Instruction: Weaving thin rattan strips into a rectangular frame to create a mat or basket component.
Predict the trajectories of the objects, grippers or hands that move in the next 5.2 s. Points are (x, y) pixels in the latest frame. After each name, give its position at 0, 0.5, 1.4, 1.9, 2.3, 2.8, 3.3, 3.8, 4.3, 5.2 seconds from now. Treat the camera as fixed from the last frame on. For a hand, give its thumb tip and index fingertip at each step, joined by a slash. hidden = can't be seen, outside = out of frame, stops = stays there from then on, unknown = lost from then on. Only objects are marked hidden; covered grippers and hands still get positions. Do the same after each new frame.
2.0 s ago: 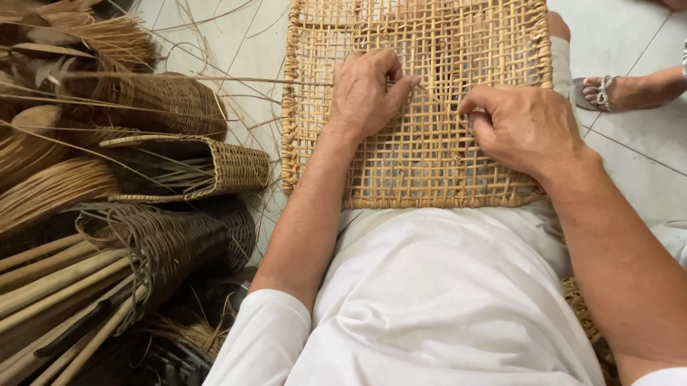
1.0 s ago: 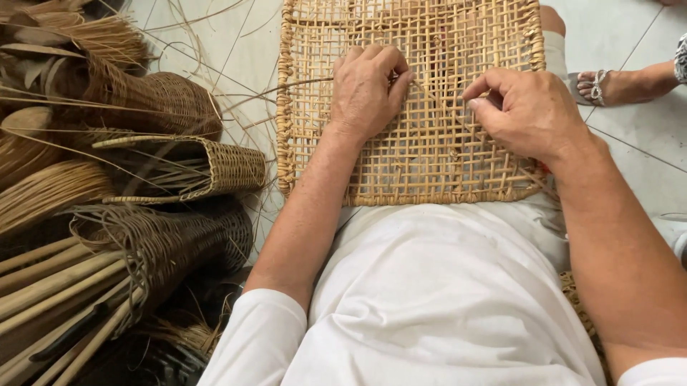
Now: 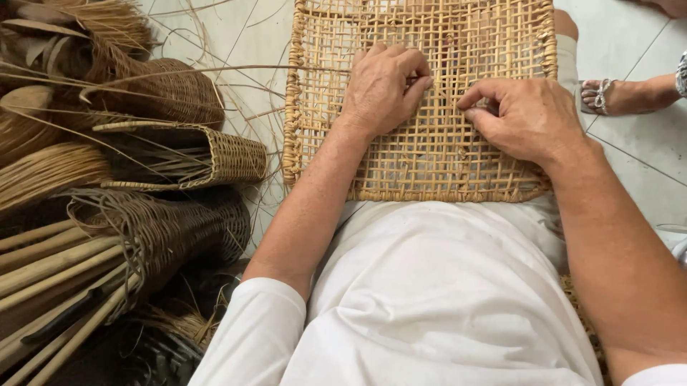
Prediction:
long thin rattan strip: (252, 66) (249, 65) (245, 75) (250, 76) (258, 77) (275, 42) (268, 62) (261, 58) (256, 56) (273, 59)
red-handled scissors: (488, 105) (467, 99) (531, 147) (534, 148) (536, 146) (535, 146) (530, 152) (472, 98) (467, 100) (472, 102)
left hand: (430, 81)/(420, 79) (427, 81)/(422, 77) (425, 70)/(410, 71) (424, 71)/(409, 71) (427, 72)/(410, 74) (432, 101)/(445, 100) (426, 83)/(429, 82) (422, 71)/(419, 71) (427, 79)/(420, 76) (367, 44)/(350, 48)
right hand: (470, 112)/(462, 107) (450, 97)/(458, 101) (463, 101)/(461, 96) (465, 100)/(462, 97) (468, 95)/(466, 93) (470, 92)/(465, 88) (461, 100)/(456, 97) (456, 101)/(462, 100) stops

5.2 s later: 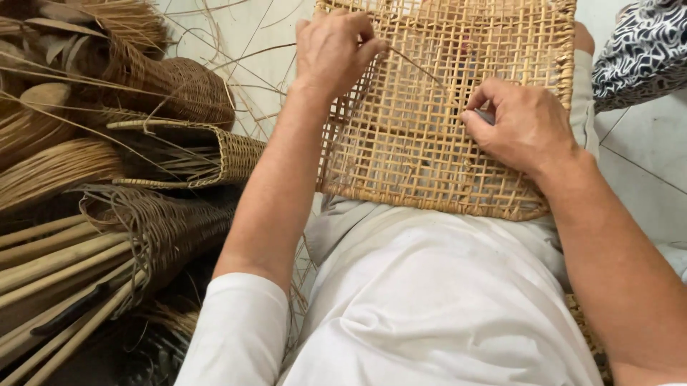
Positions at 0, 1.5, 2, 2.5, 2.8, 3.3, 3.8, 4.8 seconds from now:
long thin rattan strip: (290, 45) (302, 0) (425, 38) (552, 116) (576, 149) (591, 169) (602, 179) (617, 167)
red-handled scissors: (485, 116) (616, 202) (548, 92) (501, 101) (535, 120) (536, 150) (539, 157) (545, 169)
left hand: (387, 44)/(370, 45) outside outside unknown
right hand: (469, 115)/(474, 115) (541, 120)/(580, 81) (492, 3)/outside outside outside/(512, 41) (504, 59)/(499, 91) (494, 90)/(504, 109) (487, 96)/(498, 116)

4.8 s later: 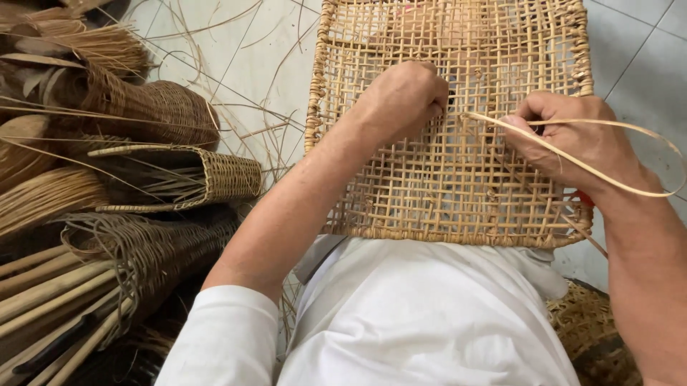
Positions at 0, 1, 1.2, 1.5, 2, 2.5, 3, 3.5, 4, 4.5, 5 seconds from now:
long thin rattan strip: (666, 194) (570, 201) (546, 218) (618, 123) (569, 248) (558, 246) (591, 240) (614, 176) (614, 164) (586, 248) (552, 260)
red-handled scissors: (582, 196) (622, 126) (602, 142) (575, 162) (614, 134) (591, 139) (613, 118) (563, 169) (587, 154) (612, 139) (597, 135)
left hand: (439, 97)/(440, 108) (442, 133)/(438, 126) (437, 138)/(438, 127) (436, 139)/(438, 124) (436, 135)/(442, 120) (431, 139)/(439, 126) (432, 141)/(440, 126) (434, 143)/(439, 128) (433, 137)/(442, 121) (454, 120)/(445, 118) (451, 126)/(445, 122)
right hand: (509, 123)/(522, 141) (480, 125)/(505, 125) (465, 132)/(486, 133) (494, 116)/(518, 123) (481, 137)/(498, 138) (461, 148)/(477, 149) (484, 133)/(499, 137) (478, 137)/(483, 146) (483, 108)/(506, 130) (487, 131)/(508, 143) (488, 141)/(495, 150)

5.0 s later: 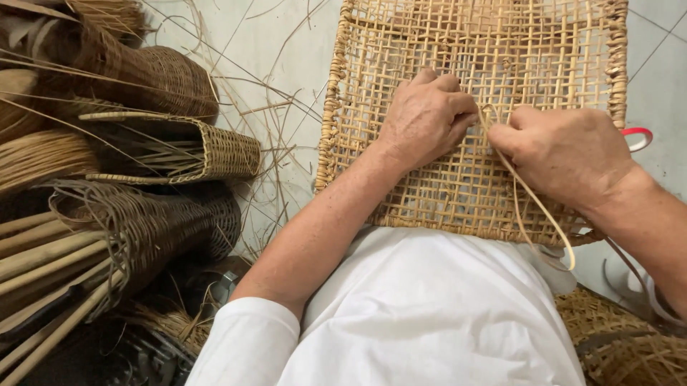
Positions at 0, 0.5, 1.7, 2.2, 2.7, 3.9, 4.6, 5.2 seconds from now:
long thin rattan strip: (571, 261) (649, 174) (671, 123) (675, 105) (679, 114) (676, 151) (483, 106) (401, 72)
red-handled scissors: (633, 138) (586, 178) (590, 161) (610, 151) (606, 152) (598, 167) (600, 169) (641, 235)
left hand: (480, 117)/(473, 113) (475, 129)/(469, 124) (473, 105)/(467, 102) (463, 107)/(469, 98) (467, 111)/(475, 104) (486, 137)/(480, 111) (451, 95)/(469, 66) (359, 59)/(340, 55)
right hand: (516, 136)/(522, 146) (505, 119)/(519, 133) (501, 104)/(516, 127) (519, 109)/(539, 127) (524, 113)/(546, 119) (514, 122)/(541, 126) (546, 82)/(535, 99) (625, 198)/(600, 197)

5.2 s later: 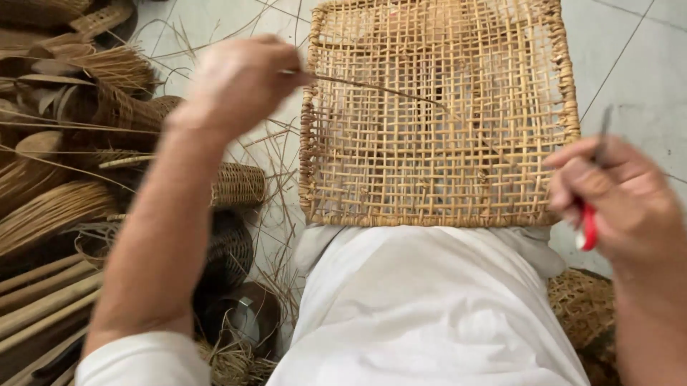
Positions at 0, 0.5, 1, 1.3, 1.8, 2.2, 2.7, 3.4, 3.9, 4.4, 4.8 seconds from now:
long thin rattan strip: (354, 84) (243, 51) (576, 122) (610, 172) (622, 164) (610, 187) (540, 211) (594, 130) (610, 140) (605, 130) (599, 131)
red-handled scissors: (589, 198) (556, 113) (504, 87) (534, 110) (507, 84) (496, 98) (445, 121) (515, 96) (505, 96) (517, 99) (520, 100)
left hand: (314, 77)/(299, 77) (52, 48)/(46, 0) (449, 21)/(422, 46) (487, 74)/(469, 80) (430, 125)/(427, 112) (426, 126)/(428, 109) (428, 129)/(421, 125) (425, 127)/(426, 115) (422, 113)/(426, 95) (433, 85)/(438, 88) (437, 87)/(438, 89)
right hand: (569, 167)/(548, 169) (514, 67)/(501, 70) (455, 7)/(466, 46) (486, 64)/(496, 97) (498, 94)/(543, 106) (490, 108)/(526, 114) (446, 131)/(476, 128) (479, 94)/(513, 120) (483, 104)/(516, 119) (483, 100)/(511, 117) (479, 102)/(514, 127)

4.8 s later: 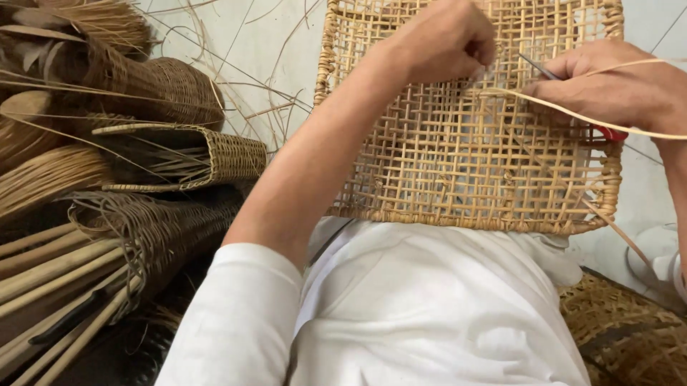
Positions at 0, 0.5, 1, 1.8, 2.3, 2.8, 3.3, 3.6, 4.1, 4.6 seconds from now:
rectangular woven rattan panel: (470, 89) (471, 96) (474, 92) (475, 90) (478, 91) (478, 91) (475, 90) (468, 87) (465, 86) (457, 83)
long thin rattan strip: (660, 135) (646, 142) (661, 145) (672, 145) (672, 146) (671, 148) (657, 141) (640, 133) (628, 155) (637, 158)
red-handled scissors: (571, 92) (568, 99) (570, 100) (571, 99) (570, 100) (571, 100) (572, 98) (584, 89) outside (494, 70)
left hand: (475, 69)/(476, 73) (479, 52)/(493, 41) (474, 91)/(469, 89) (460, 103)/(466, 103) (481, 122)/(471, 102) (476, 122)/(474, 99) (505, 134)/(522, 60) (511, 129)/(542, 75) (553, 180)/(554, 93) (559, 178)/(537, 108)
right hand: (522, 90)/(558, 122) (519, 91)/(555, 120) (526, 97)/(565, 116) (527, 93)/(570, 105) (525, 92)/(572, 100) (526, 93)/(570, 102) (520, 85)/(548, 117) (534, 91)/(543, 107) (599, 20)/(589, 15) (551, 70)/(542, 83)

